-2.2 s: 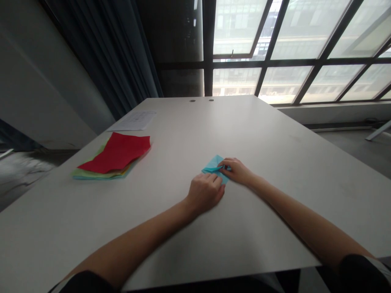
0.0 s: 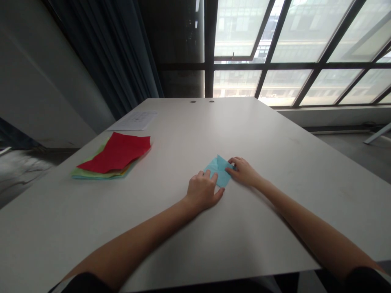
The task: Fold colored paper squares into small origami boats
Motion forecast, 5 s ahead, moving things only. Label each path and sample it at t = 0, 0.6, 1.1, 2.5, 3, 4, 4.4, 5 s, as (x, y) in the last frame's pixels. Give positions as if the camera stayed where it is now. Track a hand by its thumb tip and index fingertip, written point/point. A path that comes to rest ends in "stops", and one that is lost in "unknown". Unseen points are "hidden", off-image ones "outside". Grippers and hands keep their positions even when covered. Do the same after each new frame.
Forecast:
light blue folded origami paper: (219, 171) (221, 169) (210, 153) (217, 171) stops
left hand: (224, 189)/(216, 179) (215, 181)/(217, 175) (207, 158)/(206, 158) (204, 169)/(206, 169) (205, 171)/(212, 171) (221, 183)/(214, 174) (221, 183)/(213, 175) (223, 184)/(206, 177)
right hand: (227, 168)/(227, 166) (229, 159)/(229, 162) (227, 165)/(223, 161) (232, 169)/(229, 168) (235, 170)/(228, 171) (224, 177)/(218, 173) (226, 177)/(223, 172) (226, 170)/(228, 170)

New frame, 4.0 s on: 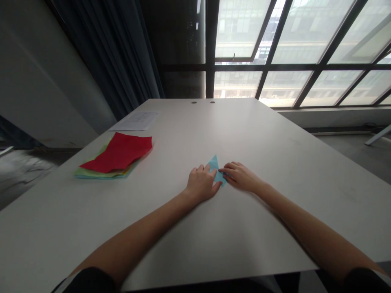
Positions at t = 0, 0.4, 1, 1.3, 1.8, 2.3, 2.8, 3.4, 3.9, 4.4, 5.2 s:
light blue folded origami paper: (217, 172) (218, 173) (218, 172) (218, 172) (219, 176) (220, 176) (220, 177) (220, 176) (221, 176) (221, 174) (224, 175)
left hand: (222, 183)/(215, 174) (221, 183)/(214, 175) (223, 183)/(207, 177) (223, 183)/(207, 176) (222, 183)/(211, 164) (224, 187)/(214, 181) (215, 175)/(216, 175) (216, 180)/(216, 172) (214, 180)/(217, 171) (217, 172)/(218, 166) (218, 176)/(221, 175)
right hand: (225, 177)/(218, 173) (226, 176)/(223, 172) (227, 169)/(229, 170) (223, 172)/(220, 166) (223, 172)/(220, 171) (225, 173)/(219, 171) (223, 173)/(219, 172) (223, 182)/(220, 171) (227, 176)/(226, 168) (228, 176)/(228, 170) (228, 173)/(224, 167)

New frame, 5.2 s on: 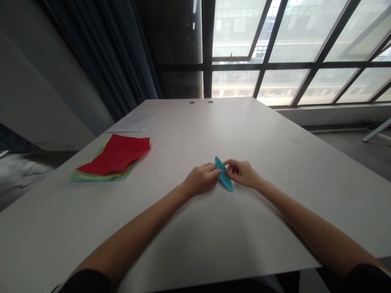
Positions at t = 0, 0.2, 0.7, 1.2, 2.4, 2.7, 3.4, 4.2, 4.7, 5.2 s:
light blue folded origami paper: (224, 175) (221, 174) (217, 172) (215, 172) (222, 172) (221, 171) (226, 170) (229, 176) (223, 169) (221, 169)
left hand: (218, 176)/(220, 175) (217, 175)/(217, 172) (216, 170)/(216, 160) (211, 168)/(215, 159) (212, 174)/(218, 165) (213, 172)/(217, 164) (222, 175)/(221, 162) (225, 172)/(221, 164) (220, 169)/(215, 159) (220, 167)/(214, 159)
right hand: (227, 172)/(223, 167) (227, 171)/(222, 167) (221, 174)/(217, 162) (222, 176)/(215, 163) (225, 168)/(223, 159) (224, 166)/(223, 158) (227, 169)/(223, 159) (228, 168)/(229, 160) (232, 158)/(220, 166) (230, 158)/(214, 162)

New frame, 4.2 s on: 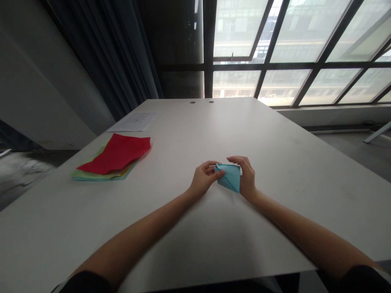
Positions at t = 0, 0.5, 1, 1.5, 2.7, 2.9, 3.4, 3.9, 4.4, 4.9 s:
light blue folded origami paper: (229, 177) (223, 170) (221, 169) (222, 169) (219, 171) (219, 172) (217, 170) (223, 162) (218, 169) (216, 166)
left hand: (225, 173)/(221, 165) (219, 169)/(215, 159) (220, 168)/(214, 159) (220, 168)/(214, 161) (216, 161)/(214, 162) (216, 161)/(213, 164) (215, 160)/(212, 163) (218, 165)/(214, 165) (214, 161)/(213, 164) (216, 164)/(214, 161)
right hand: (228, 168)/(229, 161) (232, 159)/(220, 166) (230, 158)/(214, 162) (229, 174)/(213, 171) (223, 168)/(223, 169) (224, 166)/(222, 167) (218, 176)/(218, 163) (223, 165)/(221, 163) (225, 162)/(224, 165) (220, 169)/(221, 165)

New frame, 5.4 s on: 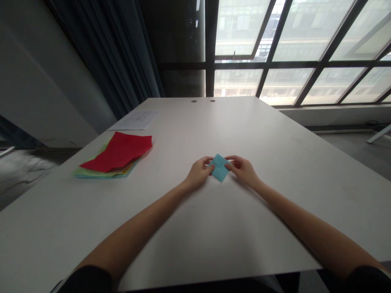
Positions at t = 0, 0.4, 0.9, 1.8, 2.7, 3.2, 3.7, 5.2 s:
light blue folded origami paper: (219, 168) (220, 173) (221, 176) stops
left hand: (216, 166)/(216, 161) (212, 170)/(216, 165) (210, 175)/(216, 175) (212, 174)/(218, 168) (216, 181)/(218, 178) (214, 172)/(218, 168) (215, 174)/(222, 171) (212, 174)/(215, 166)
right hand: (226, 165)/(224, 160) (227, 171)/(227, 170) (232, 176)/(229, 175) (227, 172)/(222, 165) (229, 184)/(222, 171) (227, 171)/(225, 170) (227, 171)/(222, 168) (228, 175)/(219, 174)

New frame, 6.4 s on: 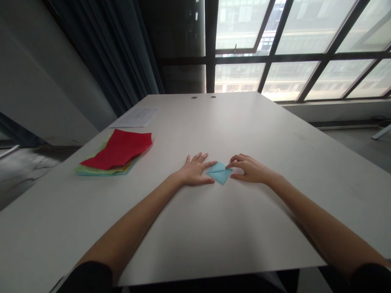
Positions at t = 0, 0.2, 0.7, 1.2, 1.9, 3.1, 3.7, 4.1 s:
left hand: (214, 182)/(216, 162) (216, 180)/(217, 164) (215, 172)/(213, 171) (218, 165)/(216, 164) (212, 171)/(218, 172) (225, 178)/(223, 174) (225, 180)/(219, 176) (224, 180)/(219, 175)
right hand: (233, 176)/(227, 170) (229, 179)/(222, 170) (228, 173)/(223, 172) (228, 165)/(225, 160) (232, 171)/(227, 170) (227, 176)/(225, 175) (231, 176)/(233, 177) (232, 178)/(234, 178)

